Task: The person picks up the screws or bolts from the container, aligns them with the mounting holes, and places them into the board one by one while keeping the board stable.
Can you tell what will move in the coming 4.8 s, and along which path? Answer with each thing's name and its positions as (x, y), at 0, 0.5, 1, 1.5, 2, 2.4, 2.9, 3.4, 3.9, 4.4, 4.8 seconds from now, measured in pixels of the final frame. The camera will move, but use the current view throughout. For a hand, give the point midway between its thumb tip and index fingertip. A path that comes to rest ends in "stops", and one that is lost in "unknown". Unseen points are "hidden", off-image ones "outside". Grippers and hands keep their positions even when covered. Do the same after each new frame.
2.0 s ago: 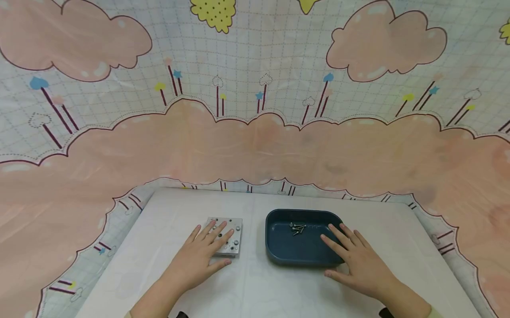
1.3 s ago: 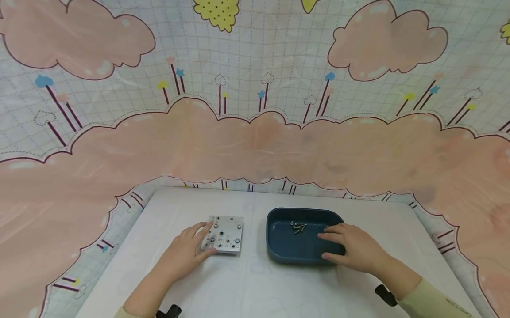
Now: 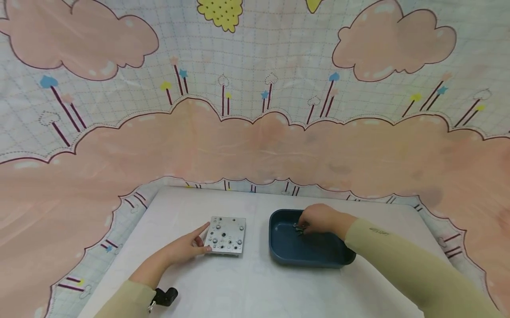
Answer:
small silver screw: hidden hidden hidden hidden hidden hidden hidden hidden hidden (287, 221) (275, 216)
right hand: (297, 232) (296, 235) (295, 235) (291, 234) (291, 234) (289, 235) (288, 237) (287, 237) (287, 232) (282, 222) (269, 216)

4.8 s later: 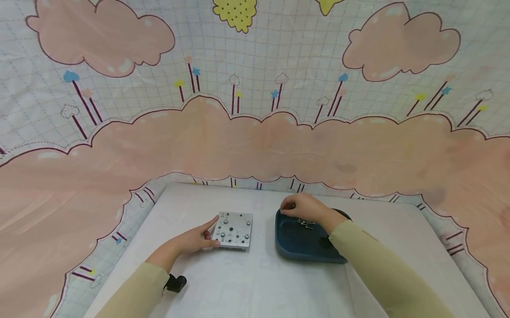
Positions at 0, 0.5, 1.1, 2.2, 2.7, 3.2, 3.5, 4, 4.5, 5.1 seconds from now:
small silver screw: (281, 212) (258, 211) (232, 211) (228, 213) stops
right hand: (276, 212) (252, 209) (227, 209) (222, 212) (223, 212) (233, 202) (256, 204) (302, 220) (304, 227) (301, 227)

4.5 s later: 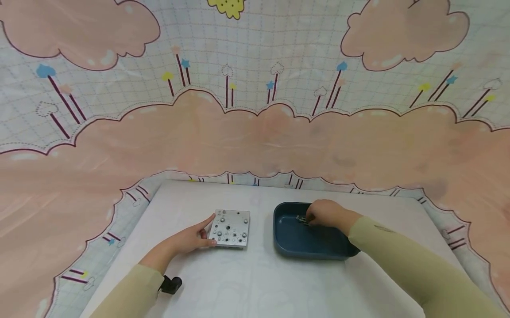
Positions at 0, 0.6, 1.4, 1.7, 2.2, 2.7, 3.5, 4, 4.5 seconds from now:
small silver screw: hidden hidden hidden hidden (302, 219) (295, 213) (245, 208) (237, 211) (238, 213)
right hand: (303, 224) (300, 224) (297, 227) (297, 226) (299, 222) (289, 214) (240, 208) (232, 209) (232, 213)

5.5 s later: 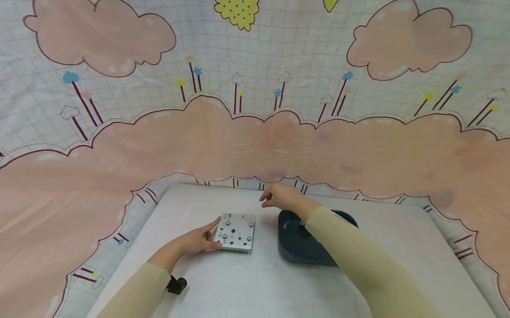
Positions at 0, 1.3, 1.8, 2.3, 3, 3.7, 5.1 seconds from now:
right hand: (255, 205) (311, 226) (313, 229) (311, 230) (304, 238) (301, 239) (260, 213)

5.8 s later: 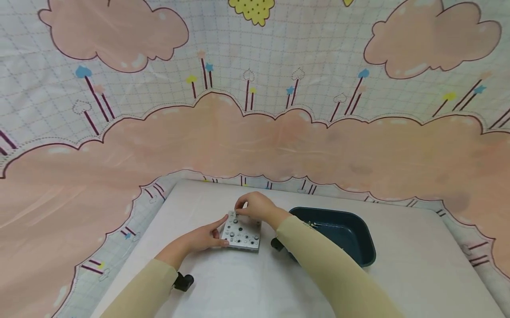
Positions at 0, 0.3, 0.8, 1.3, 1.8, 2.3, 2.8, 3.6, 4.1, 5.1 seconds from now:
right hand: (231, 211) (227, 212) (226, 212) (227, 215) (232, 206) (265, 204) (308, 220) (311, 226) (315, 227) (315, 231)

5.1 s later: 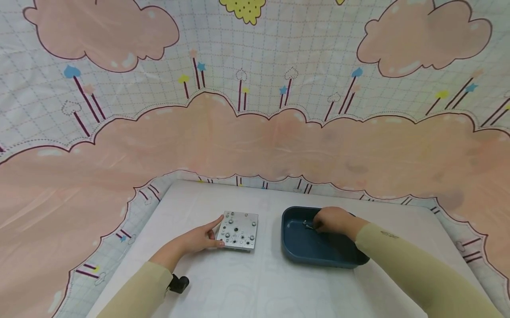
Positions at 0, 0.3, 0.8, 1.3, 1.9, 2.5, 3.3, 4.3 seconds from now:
small silver screw: hidden (315, 225) (297, 218) (261, 217) (231, 220) (222, 223) (223, 225) (226, 221)
right hand: (310, 230) (310, 226) (291, 219) (255, 217) (226, 221) (217, 224) (217, 226) (263, 211)

